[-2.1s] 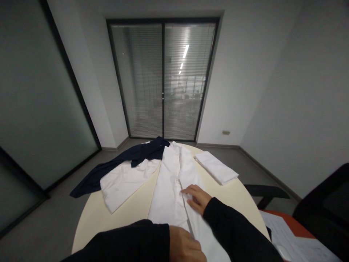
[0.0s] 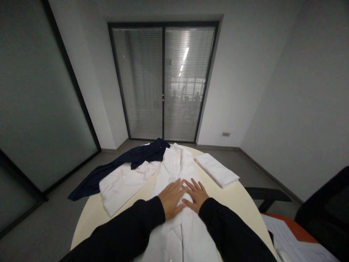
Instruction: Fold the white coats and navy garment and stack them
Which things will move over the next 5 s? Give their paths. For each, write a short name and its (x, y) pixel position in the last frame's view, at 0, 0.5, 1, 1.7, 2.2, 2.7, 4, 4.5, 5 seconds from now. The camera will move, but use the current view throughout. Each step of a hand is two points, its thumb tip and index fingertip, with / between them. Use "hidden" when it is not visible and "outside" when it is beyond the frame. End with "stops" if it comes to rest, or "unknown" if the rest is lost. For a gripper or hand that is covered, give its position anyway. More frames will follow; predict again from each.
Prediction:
white coat: (177, 202) (176, 198) (177, 192) (179, 189) (178, 189) (178, 190) (175, 200) (179, 202) (176, 202)
left hand: (185, 210)/(188, 192) (177, 180)/(175, 175) (177, 167)/(170, 165) (179, 164)/(177, 167) (172, 162)/(174, 159) (173, 162)/(172, 158) (163, 176)/(155, 195) (169, 213)/(178, 203) (166, 182)/(166, 180)
right hand: (183, 202)/(181, 186) (183, 198)/(181, 186) (184, 176)/(178, 169) (186, 171)/(182, 170) (185, 171)/(186, 164) (190, 165)/(190, 161) (190, 173)/(186, 167) (192, 170)/(189, 166) (190, 184)/(187, 179)

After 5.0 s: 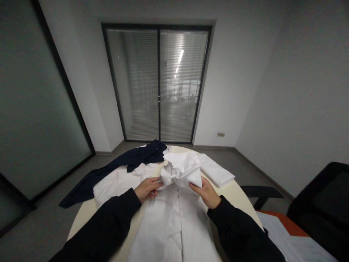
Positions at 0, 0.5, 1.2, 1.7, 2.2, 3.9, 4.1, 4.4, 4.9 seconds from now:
white coat: (174, 204) (173, 223) (174, 218) (176, 213) stops
left hand: (164, 184)/(164, 182) (150, 200)/(144, 213) (161, 181)/(162, 177) (160, 174)/(166, 175) (162, 177)/(167, 176) (161, 176)/(166, 173) (161, 175)/(167, 173) (162, 175)/(166, 173) (163, 190)/(163, 190)
right hand: (188, 185)/(185, 180) outside/(200, 259) (193, 189)/(194, 180) (195, 183)/(192, 172) (195, 184)/(192, 172) (192, 188)/(191, 171) (193, 185)/(195, 169) (193, 192)/(193, 171) (197, 199)/(193, 174)

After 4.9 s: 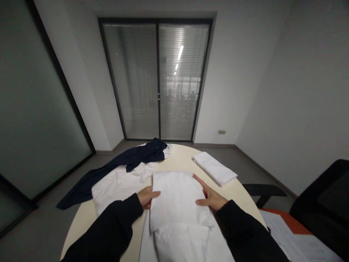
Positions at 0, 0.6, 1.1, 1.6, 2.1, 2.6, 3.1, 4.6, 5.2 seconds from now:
white coat: (179, 215) (179, 212) (178, 210) (177, 209) (178, 211) (178, 213) (178, 204) stops
left hand: (162, 191)/(163, 191) (163, 194)/(160, 190) (160, 222)/(163, 203) (161, 210)/(161, 197) (160, 219)/(160, 210) (155, 232)/(160, 227) (158, 218)/(165, 211) (165, 225)/(167, 214) (169, 229)/(176, 218)
right hand: (198, 201)/(194, 174) (195, 191)/(196, 174) (199, 224)/(190, 190) (194, 217)/(193, 195) (198, 224)/(198, 211) (200, 229)/(196, 225) (198, 220)/(190, 212) (188, 233)/(190, 228) (183, 251)/(175, 214)

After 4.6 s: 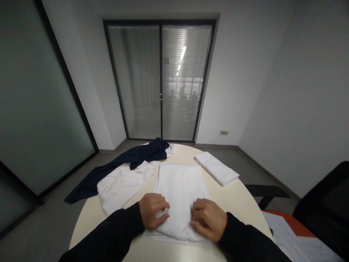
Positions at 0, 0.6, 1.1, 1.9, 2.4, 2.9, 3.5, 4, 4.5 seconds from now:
white coat: (181, 202) (179, 201) (180, 203) (181, 207) (182, 210) (181, 205) (182, 204) (183, 200) (184, 203)
left hand: (168, 219)/(170, 210) (172, 224)/(179, 214) (180, 245)/(188, 211) (165, 181)/(163, 172) (163, 183)/(160, 175) (164, 187)/(163, 167) (162, 193)/(166, 174) (163, 189)/(166, 179) (162, 182)/(157, 184)
right hand: (191, 227)/(192, 223) (185, 245)/(178, 210) (181, 185)/(182, 173) (192, 193)/(196, 176) (199, 182)/(200, 169) (198, 184)/(195, 178) (199, 192)/(194, 176) (199, 188)/(193, 179) (199, 182)/(196, 180)

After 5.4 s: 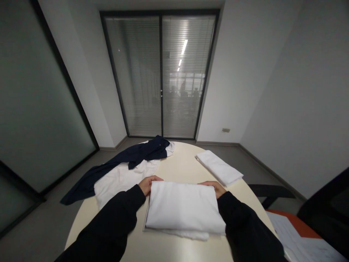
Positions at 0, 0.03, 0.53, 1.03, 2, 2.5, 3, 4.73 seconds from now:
white coat: (184, 208) (184, 207) (185, 204) (183, 205) (187, 201) (187, 195) (192, 182) hidden
left hand: (163, 187)/(163, 182) (163, 186)/(162, 182) (175, 201)/(179, 184) (177, 218)/(184, 199) (179, 222)/(179, 184) unknown
right hand: (202, 190)/(198, 187) (202, 189)/(198, 187) (200, 186)/(197, 183) (189, 196)/(184, 179) (202, 183)/(204, 184) (205, 186)/(201, 182) (210, 181)/(211, 170) unknown

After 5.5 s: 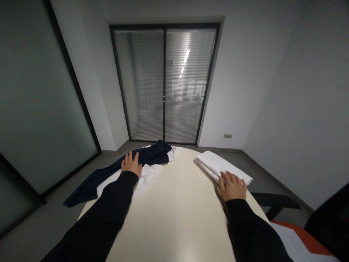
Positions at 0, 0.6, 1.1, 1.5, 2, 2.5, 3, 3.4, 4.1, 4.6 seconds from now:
navy garment: (121, 164) (128, 157) (135, 187) (161, 196) (163, 207) (168, 207) (171, 198) (172, 197) (175, 195) (176, 191)
left hand: (141, 165)/(137, 154) (133, 151)/(131, 148) (170, 184)/(169, 182) (187, 208)/(181, 212) (174, 186)/(164, 180) (170, 188)/(170, 185) (148, 174)/(150, 171) (154, 181)/(154, 174) (164, 174)/(164, 169) (166, 187)/(176, 173)
right hand: (221, 178)/(222, 172) (219, 178)/(220, 173) (207, 181)/(206, 177) (186, 193)/(188, 187) (181, 204)/(179, 202) (186, 198)/(186, 181) (204, 184)/(204, 174) (201, 184)/(205, 173) (198, 185)/(195, 178) (199, 181)/(198, 177)

